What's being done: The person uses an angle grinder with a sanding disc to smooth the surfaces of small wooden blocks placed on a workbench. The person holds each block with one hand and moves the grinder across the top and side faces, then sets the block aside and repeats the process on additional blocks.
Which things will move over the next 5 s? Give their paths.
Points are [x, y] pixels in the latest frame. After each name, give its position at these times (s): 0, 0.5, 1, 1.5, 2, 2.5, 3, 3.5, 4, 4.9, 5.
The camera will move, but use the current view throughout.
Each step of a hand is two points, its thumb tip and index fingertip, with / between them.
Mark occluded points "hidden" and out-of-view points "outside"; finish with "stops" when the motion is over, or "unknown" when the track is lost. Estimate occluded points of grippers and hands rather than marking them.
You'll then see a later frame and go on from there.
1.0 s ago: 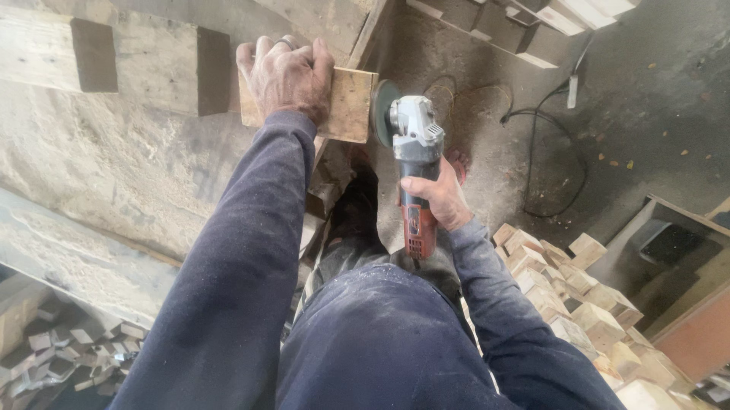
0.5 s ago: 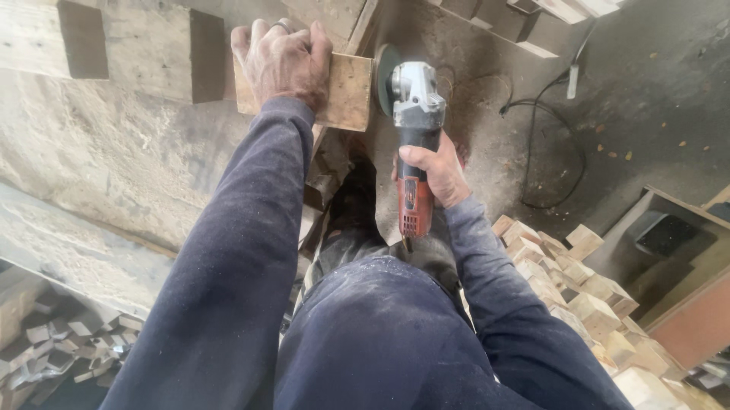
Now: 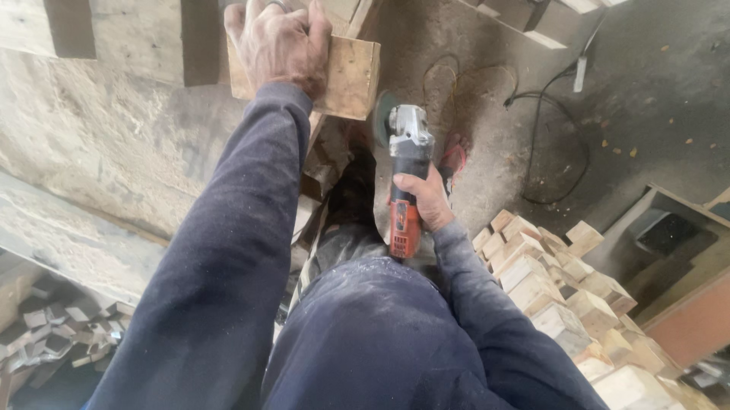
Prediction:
orange and black angle grinder: [407, 174] [410, 161] [543, 132] [518, 12] outside outside outside outside outside outside outside
wooden plank with three attached blocks: [154, 40] [145, 29] [161, 39] [161, 39] [161, 39] [161, 39] [170, 21] stops
left hand: [321, 7]/[313, 44] [317, 1]/[312, 37] [461, 190]/[451, 149] [506, 198]/[468, 129] [392, 107]/[366, 33] outside outside outside outside outside outside
right hand: [400, 181]/[399, 167] [401, 163]/[399, 157] [530, 147]/[523, 124] [502, 38]/[485, 19] outside outside outside outside outside outside outside

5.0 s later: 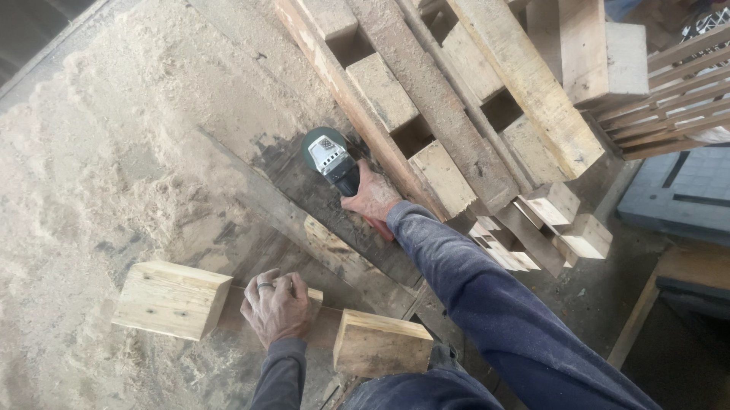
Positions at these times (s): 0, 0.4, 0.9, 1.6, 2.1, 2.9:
left hand: [296, 277]/[294, 281] [295, 275]/[292, 280] [295, 274]/[292, 281] [293, 275]/[288, 280] [295, 271]/[286, 272] [298, 267]/[285, 260]
right hand: [345, 201]/[359, 163] [344, 200]/[361, 161] [345, 201]/[358, 167] [370, 228]/[377, 193] [400, 343]/[404, 313] [405, 326]/[406, 315]

